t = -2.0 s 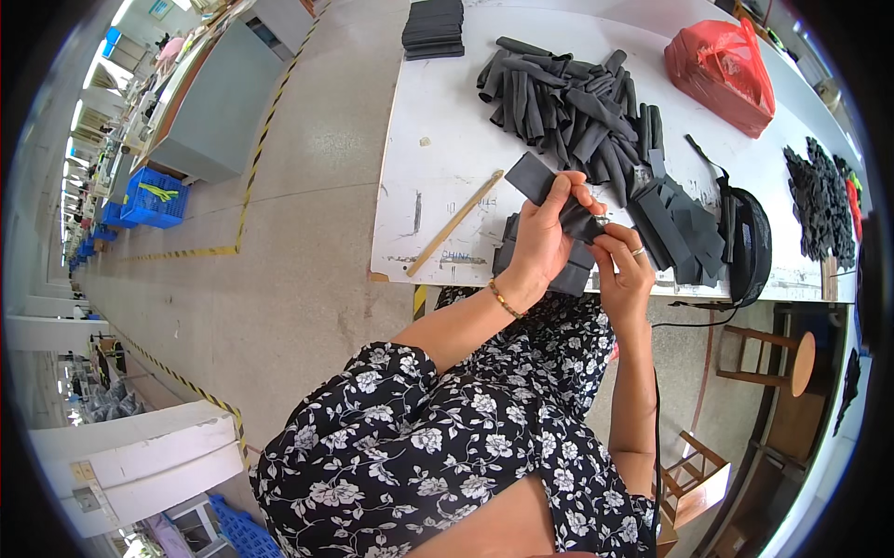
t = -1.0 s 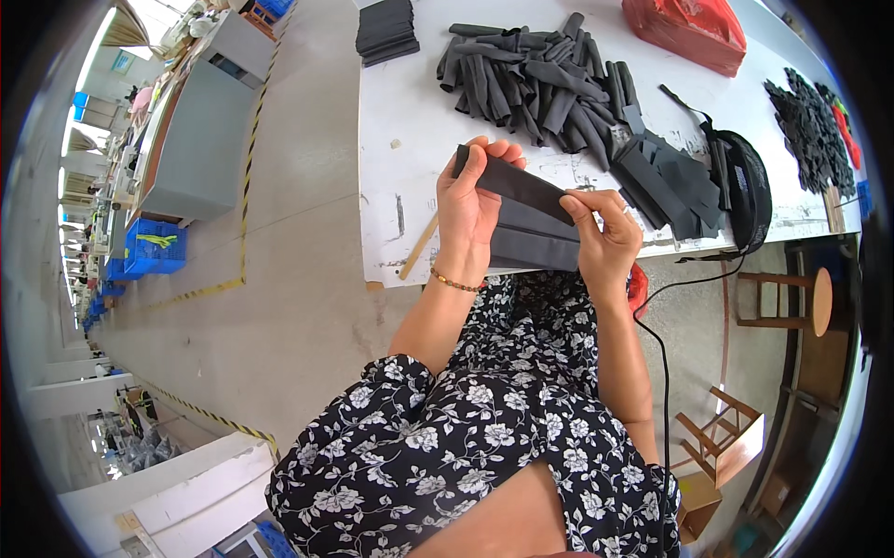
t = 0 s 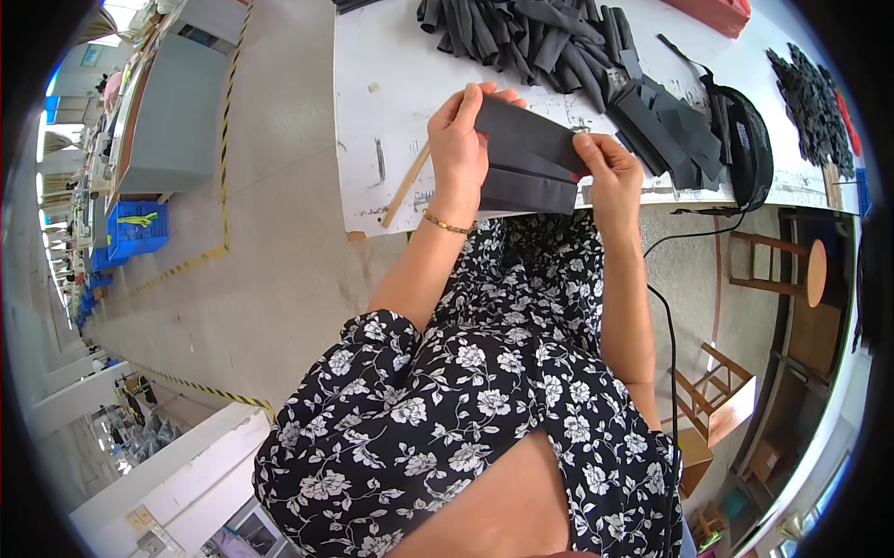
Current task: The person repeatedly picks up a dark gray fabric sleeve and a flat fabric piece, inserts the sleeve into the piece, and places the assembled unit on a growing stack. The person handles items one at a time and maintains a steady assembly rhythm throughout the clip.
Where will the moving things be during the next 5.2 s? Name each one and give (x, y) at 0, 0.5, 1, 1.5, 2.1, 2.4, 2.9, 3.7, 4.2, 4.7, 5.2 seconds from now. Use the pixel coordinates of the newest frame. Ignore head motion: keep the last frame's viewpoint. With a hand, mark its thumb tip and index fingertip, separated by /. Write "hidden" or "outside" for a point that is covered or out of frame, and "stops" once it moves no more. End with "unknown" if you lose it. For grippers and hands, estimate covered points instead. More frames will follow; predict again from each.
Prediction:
dark gray fabric sleeve: (528, 135) (537, 161) stops
dark gray fabric sleeve: hidden hidden (460, 24) (465, 70) (480, 78) (473, 83) (532, 89) (555, 107) (451, 60) (471, 71) (485, 90)
bunch of flat black pieces: hidden (647, 126) (633, 118) (634, 120) (634, 129) (633, 130) (623, 134) (620, 171) (646, 144) stops
flat black insert piece: hidden hidden hidden hidden hidden hidden hidden hidden (510, 82) (586, 116) (557, 137)
left hand: (480, 87)/(495, 89) (464, 73)/(463, 76) (464, 40)/(457, 43) (451, 81)/(462, 95) (467, 81)/(487, 81) (478, 85)/(493, 79) (517, 83)/(559, 96) (606, 220)/(614, 136) (474, 63)/(481, 37) (458, 60)/(500, 58) (500, 78)/(509, 80)
right hand: (583, 137)/(574, 143) (617, 157)/(628, 146) (637, 147)/(637, 136) (634, 146)/(637, 142) (640, 151)/(639, 147) (630, 152)/(634, 154) (625, 130)/(616, 136) (643, 159)/(620, 150) (666, 149)/(677, 150) (578, 135)/(593, 123) (565, 157)/(570, 129)

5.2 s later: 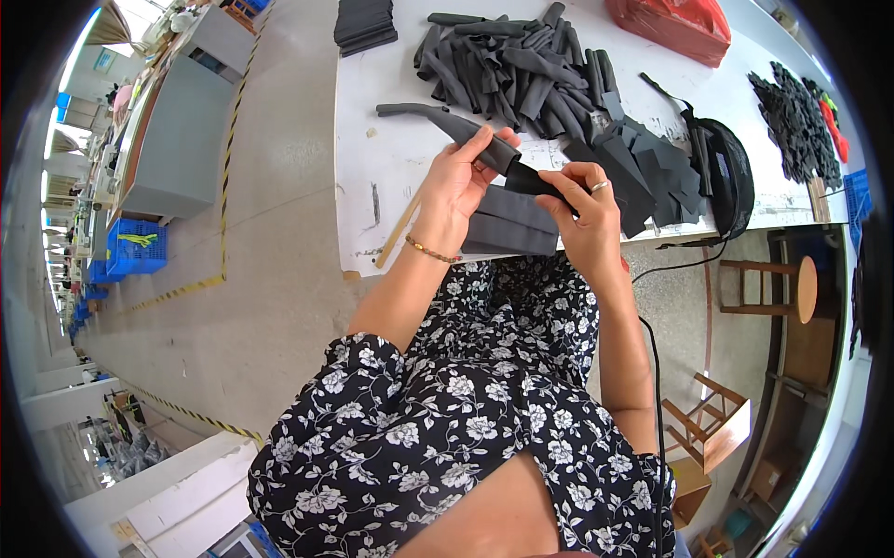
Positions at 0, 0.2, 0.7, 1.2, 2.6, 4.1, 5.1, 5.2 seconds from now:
dark gray fabric sleeve: (472, 139) (478, 145) (469, 140) (460, 145) (464, 161) (447, 147) (510, 234) (511, 235)
flat black insert piece: (536, 183) (539, 175) (540, 171) (521, 193) (522, 184) hidden hidden hidden
left hand: (486, 127)/(494, 129) (494, 132)/(502, 136) (508, 141)/(502, 125) (510, 147)/(531, 150) (497, 146)/(526, 148) (455, 130)/(503, 116) (433, 172)/(430, 167) (406, 141)/(402, 133)
right hand: (544, 201)/(548, 175) (552, 195)/(554, 173) (540, 192)/(548, 159) (523, 206)/(531, 181) (540, 200)/(543, 195) (579, 173)/(573, 170) (556, 229)/(570, 228) (579, 216)/(589, 216)

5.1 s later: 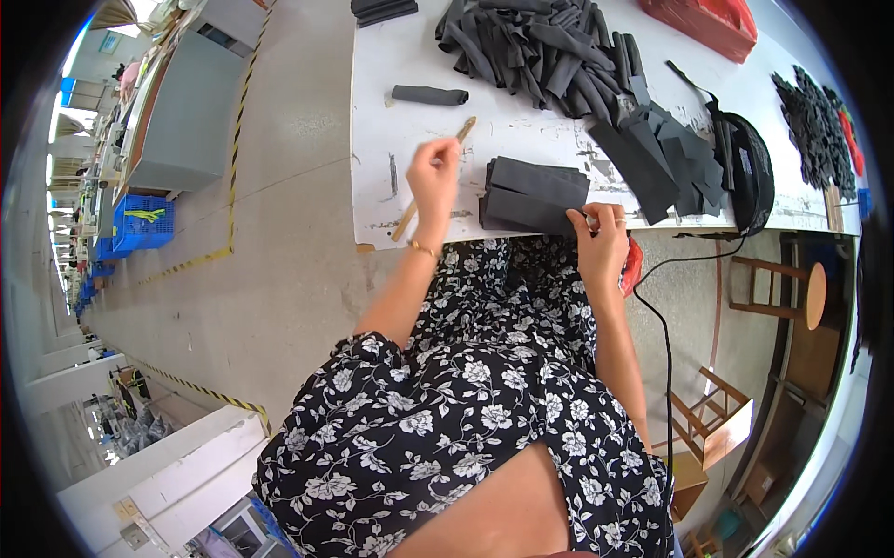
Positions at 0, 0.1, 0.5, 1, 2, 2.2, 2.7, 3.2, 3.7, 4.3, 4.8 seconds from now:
dark gray fabric sleeve: (430, 95) (430, 95) (442, 89) (486, 92) (504, 102) (509, 105) (523, 108) (485, 97) (481, 108) (498, 118) (512, 126)
flat black insert piece: hidden hidden (613, 149) (607, 143) (585, 161) (579, 151) (583, 143) (569, 172) (556, 157) (570, 154) hidden
left hand: (454, 145)/(451, 140) (426, 112)/(422, 104) (418, 97)/(416, 90) (469, 95)/(482, 99) (506, 99)/(510, 99) (509, 99)/(514, 101) (533, 109)/(534, 102) (552, 112)/(572, 109) (533, 110)/(563, 114) (546, 117)/(575, 121) (521, 99)/(546, 93)
right hand: (580, 210)/(593, 210) (603, 199)/(613, 199) (621, 172)/(634, 157) (606, 162)/(620, 147) (582, 178)/(597, 149) (584, 170)/(588, 139) (590, 159)/(592, 134) (567, 187)/(584, 153) (556, 182)/(569, 163) (576, 172)/(579, 165) (582, 173)/(585, 167)

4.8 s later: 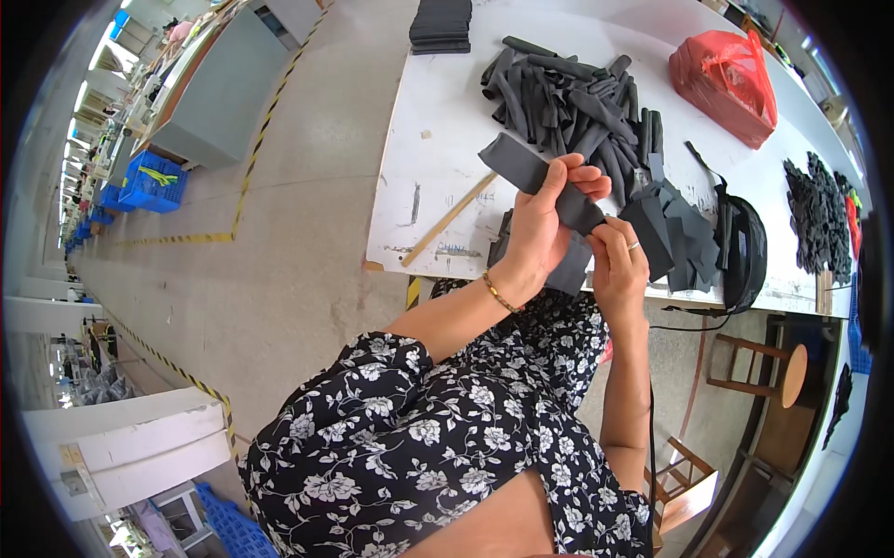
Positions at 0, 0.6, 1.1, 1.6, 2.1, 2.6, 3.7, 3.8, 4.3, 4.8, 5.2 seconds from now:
dark gray fabric sleeve: (542, 183) (540, 185) (536, 173) (551, 209) (553, 195) (544, 201) (554, 239) stops
dark gray fabric sleeve: hidden hidden hidden hidden hidden hidden (504, 95) (520, 101) (520, 162) (538, 168) (536, 164)
flat black insert piece: hidden hidden hidden hidden hidden hidden (614, 246) (619, 251) (642, 232) (623, 223) (599, 224)
left hand: (555, 161)/(576, 159) (548, 166)/(578, 165) (533, 156)/(574, 150) (502, 175)/(510, 164) (511, 167)/(514, 159) (507, 170)/(509, 166) (507, 103)/(502, 106) (515, 109)/(514, 112) (522, 161)/(512, 150) (547, 170)/(555, 167) (546, 158)/(552, 161)
right hand: (593, 236)/(597, 231) (588, 238)/(593, 232) (606, 222)/(609, 216) (602, 231)/(611, 231) (590, 229)/(603, 210) (620, 226)/(612, 220) (611, 260)/(623, 260) (614, 264)/(625, 262) (653, 244)/(661, 235) (612, 239)/(624, 237) (603, 244)/(611, 216)

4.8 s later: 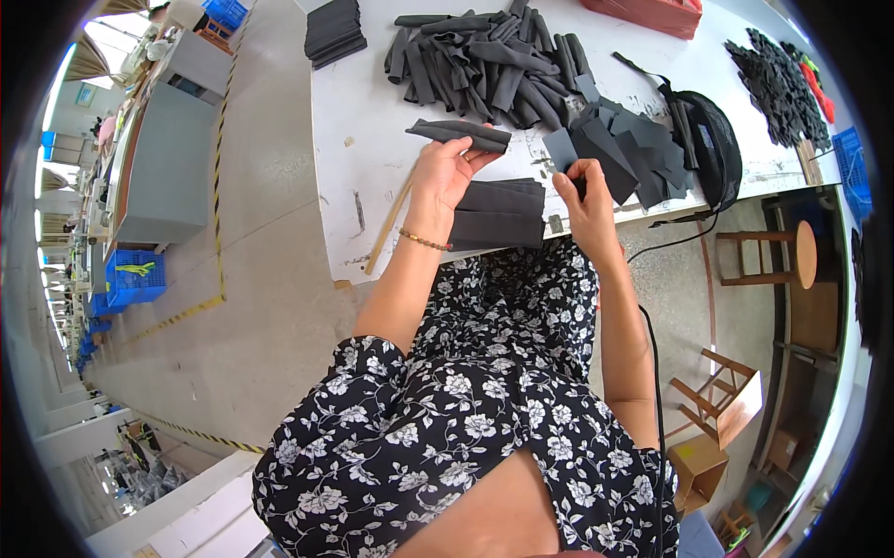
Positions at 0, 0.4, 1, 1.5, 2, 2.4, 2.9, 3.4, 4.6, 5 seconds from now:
dark gray fabric sleeve: (460, 134) (454, 130) (466, 134) (466, 131) (469, 132) (471, 131) (454, 123) (426, 134) (449, 146) (452, 148)
flat black insert piece: (566, 158) (535, 168) (540, 151) (539, 155) (542, 154) (538, 155) (537, 151) (517, 182) hidden hidden
left hand: (468, 132)/(477, 126) (461, 122)/(470, 122) (478, 127)/(484, 127) (476, 125)/(482, 126) (482, 129)/(487, 129) (481, 124)/(491, 131) (501, 136)/(482, 123) (476, 126)/(500, 129) (454, 120)/(478, 109) (459, 125)/(483, 113)
right hand: (559, 179)/(571, 171) (546, 187)/(544, 156) (561, 166)/(545, 143) (561, 170)/(548, 148) (562, 168)/(549, 144) (570, 169)/(550, 144) (543, 169)/(540, 133) (518, 199)/(525, 168) (522, 180)/(524, 174) (523, 179)/(526, 174)

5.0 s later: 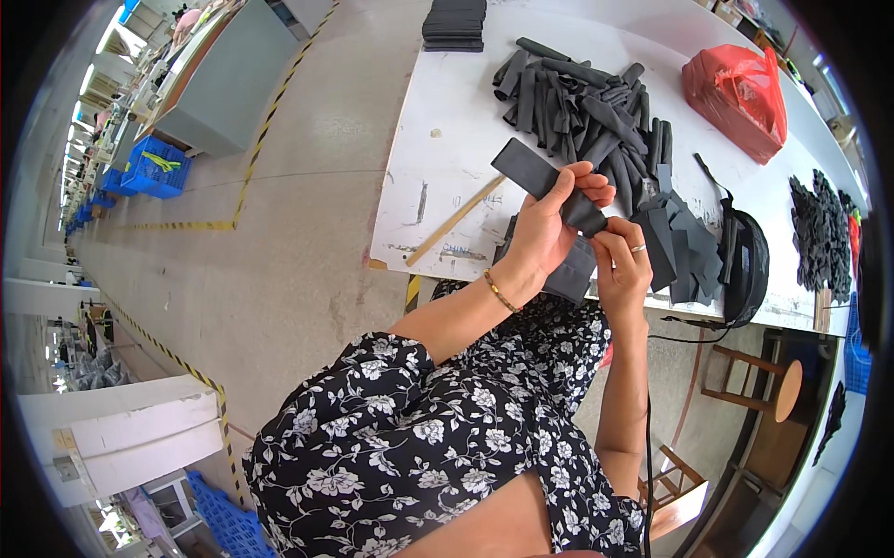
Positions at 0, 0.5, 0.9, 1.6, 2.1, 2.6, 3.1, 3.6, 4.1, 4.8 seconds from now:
dark gray fabric sleeve: (549, 187) (550, 187) (559, 203) (566, 218) (560, 239) stops
dark gray fabric sleeve: hidden hidden hidden hidden hidden hidden (560, 69) (547, 142) (555, 157) (560, 176)
dark gray fabric sleeve: hidden hidden hidden hidden hidden hidden hidden (538, 118) (515, 120) (515, 120)
flat black insert piece: hidden hidden hidden hidden hidden (644, 230) (656, 234) (617, 200) (612, 232) (597, 224)
left hand: (565, 170)/(587, 168) (561, 167)/(587, 162) (548, 183)/(572, 151) (514, 172)/(533, 174) (530, 212)/(525, 203) (546, 124)/(544, 127) (567, 77)/(555, 86) (550, 151)/(561, 146) (562, 149)/(562, 155) (569, 159)/(575, 172)
right hand: (595, 240)/(601, 238) (591, 230)/(600, 234) (604, 228)/(607, 225) (614, 240)/(617, 238) (598, 247)/(603, 246) (638, 254)/(654, 238) (647, 258)/(650, 250) (603, 223)/(623, 230) (603, 246)/(624, 219) (602, 243)/(610, 222)

